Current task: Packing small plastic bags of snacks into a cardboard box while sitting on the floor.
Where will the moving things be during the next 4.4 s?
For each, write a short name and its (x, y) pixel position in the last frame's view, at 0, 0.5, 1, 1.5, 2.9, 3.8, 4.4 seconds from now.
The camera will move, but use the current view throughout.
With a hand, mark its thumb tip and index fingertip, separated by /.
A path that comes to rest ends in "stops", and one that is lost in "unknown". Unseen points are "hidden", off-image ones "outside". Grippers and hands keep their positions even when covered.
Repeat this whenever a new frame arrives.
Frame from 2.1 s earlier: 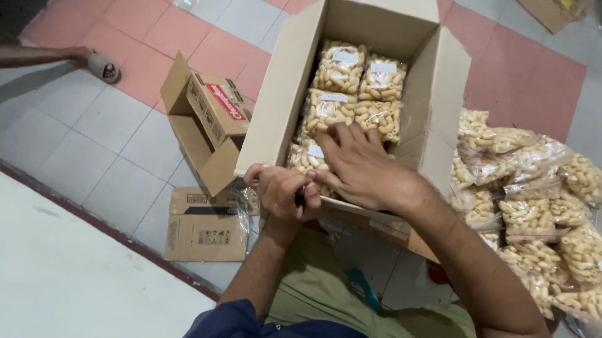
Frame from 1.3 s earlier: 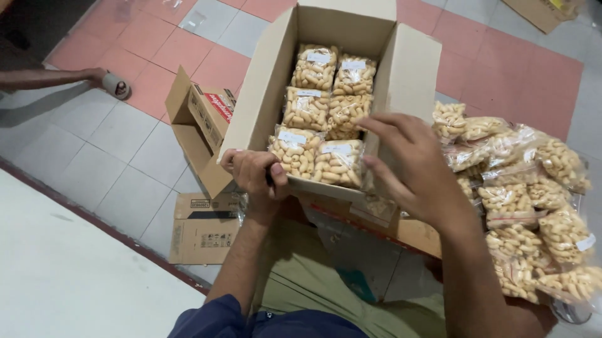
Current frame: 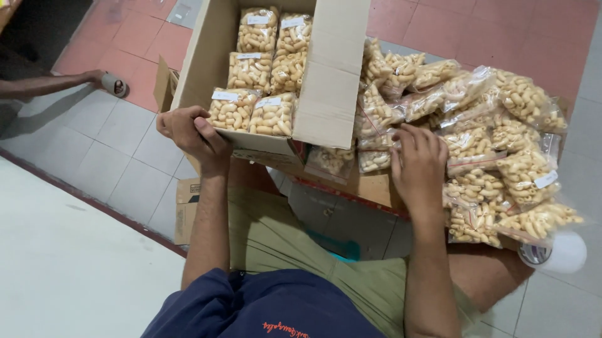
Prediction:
clear bag of snacks: hidden (413, 141) (429, 145) (431, 139) (452, 135) (448, 132) (440, 148)
left hand: (198, 121)/(207, 120) (197, 121)/(206, 120) (196, 119)/(206, 120) (196, 120)/(206, 120) (191, 119)/(203, 121) (233, 122)/(234, 117) (427, 154)/(416, 111)
right hand: (392, 150)/(396, 139) (398, 152)/(395, 143) (457, 137)/(462, 133) (429, 134)/(482, 105) (450, 129)/(510, 111) (449, 140)/(463, 124) (421, 161)/(452, 144)

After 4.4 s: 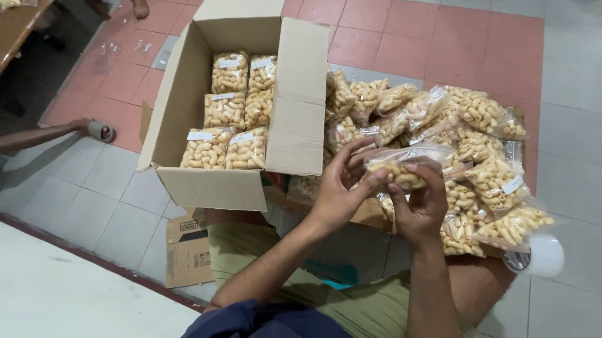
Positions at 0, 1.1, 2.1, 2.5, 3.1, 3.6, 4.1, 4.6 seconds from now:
clear bag of snacks: (403, 168) (388, 191) (403, 196) (402, 194) (390, 200) (372, 189) (246, 95) (255, 103)
left hand: (389, 175)/(376, 137) (381, 199)/(348, 171) (385, 223)/(385, 172) (378, 212)/(385, 167) (381, 217)/(386, 180) (241, 184)/(237, 175) (252, 170)/(247, 150) (250, 172)/(242, 147)
right hand: (389, 182)/(413, 163) (366, 204)/(398, 183) (408, 209)/(425, 179) (396, 210)/(423, 181) (371, 207)/(403, 184) (337, 203)/(382, 152) (248, 121)/(233, 73) (249, 125)/(241, 80)

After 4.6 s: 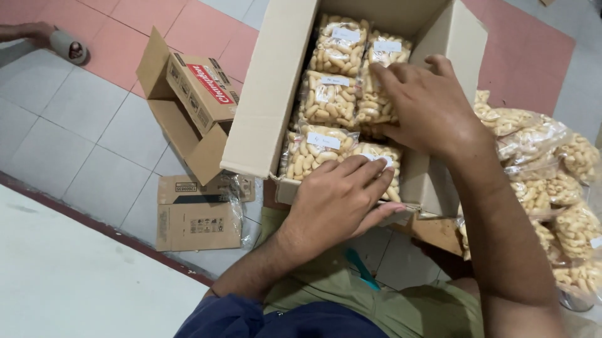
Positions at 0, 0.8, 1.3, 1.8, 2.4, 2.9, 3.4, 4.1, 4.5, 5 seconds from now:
clear bag of snacks: (378, 100) (376, 109) (380, 113) stops
clear bag of snacks: (466, 196) (466, 196) (466, 196) (466, 196) (466, 196) (477, 209) (541, 217) (540, 196) (539, 218) (502, 230)
left hand: (405, 208)/(386, 168) (398, 203)/(390, 173) (396, 205)/(394, 178) (404, 203)/(390, 169) (398, 197)/(402, 169) (404, 196)/(403, 173) (400, 194)/(399, 172) (407, 201)/(395, 174) (406, 201)/(393, 173) (480, 242)/(487, 188)
right hand: (367, 128)/(370, 66) (376, 122)/(370, 82) (467, 172)/(460, 157) (569, 226)/(556, 221) (478, 224)/(483, 212) (480, 215)/(490, 215) (560, 217)/(598, 228) (591, 197)/(594, 195) (547, 224)/outside (503, 235)/(547, 207)

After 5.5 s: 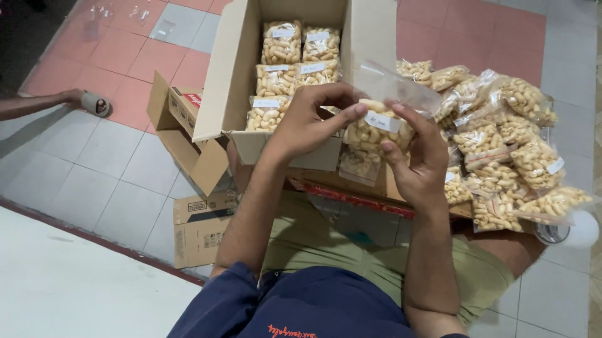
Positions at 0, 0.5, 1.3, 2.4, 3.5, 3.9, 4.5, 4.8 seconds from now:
clear bag of snacks: (384, 122) (378, 126) (379, 134) (392, 115) (388, 107) (274, 56) (278, 81) (280, 81)
left hand: (369, 107)/(369, 102) (367, 111)/(369, 104) (374, 152)/(354, 92) (369, 132)/(378, 81) (365, 126)/(361, 84) (267, 61)/(239, 18) (275, 91)/(279, 72) (255, 85)/(266, 92)
right hand: (382, 141)/(397, 103) (363, 154)/(400, 102) (362, 142)/(393, 119) (380, 137)/(428, 90) (394, 129)/(446, 87) (425, 120)/(464, 90) (428, 122)/(458, 95) (437, 120)/(459, 96)

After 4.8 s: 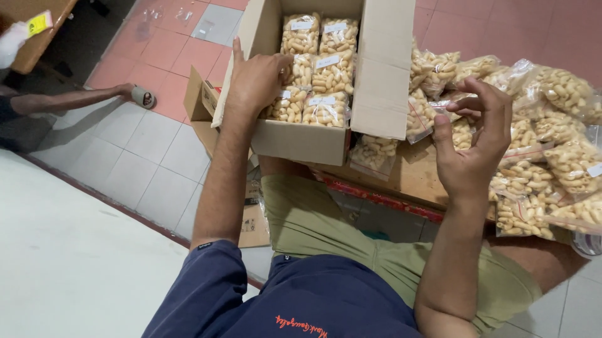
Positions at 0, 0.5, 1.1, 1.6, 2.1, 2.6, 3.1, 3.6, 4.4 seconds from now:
clear bag of snacks: (420, 115) (420, 115) (415, 109) (448, 95) (420, 112) (419, 103) (433, 105) (422, 106) (417, 106)
left hand: (272, 75)/(282, 82) (392, 131)/(406, 96) (384, 125)/(357, 118) (396, 128)/(390, 100) (389, 111)/(390, 106) (384, 99)/(385, 98) (386, 111)/(389, 100) stops
right hand: (443, 107)/(466, 81) (461, 111)/(465, 91) (407, 142)/(410, 132) (457, 112)/(457, 105) (437, 111)/(431, 115) (419, 122)/(418, 120) (428, 118)/(434, 113) (421, 118)/(427, 108) (418, 116)/(422, 108)

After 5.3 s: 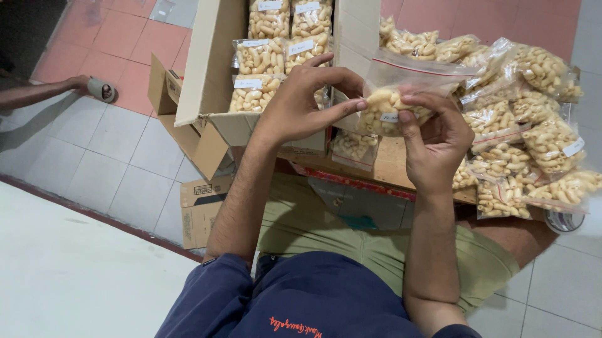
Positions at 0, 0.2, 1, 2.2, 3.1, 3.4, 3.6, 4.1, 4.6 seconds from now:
clear bag of snacks: (401, 99) (401, 98) (380, 114) (382, 108) (382, 94) (382, 96) stops
left hand: (367, 106)/(366, 93) (366, 108)/(367, 89) (358, 119)/(362, 97) (361, 148)/(367, 81) (359, 122)/(363, 62) (360, 124)/(365, 65) (359, 124)/(366, 64) (353, 124)/(361, 67) (354, 122)/(361, 67)
right hand: (401, 107)/(406, 99) (401, 108)/(406, 98) (359, 141)/(397, 95) (370, 126)/(404, 97) (370, 123)/(417, 79) (368, 123)/(416, 82) (368, 126)/(414, 84) (370, 121)/(399, 86) (370, 120)/(398, 87)

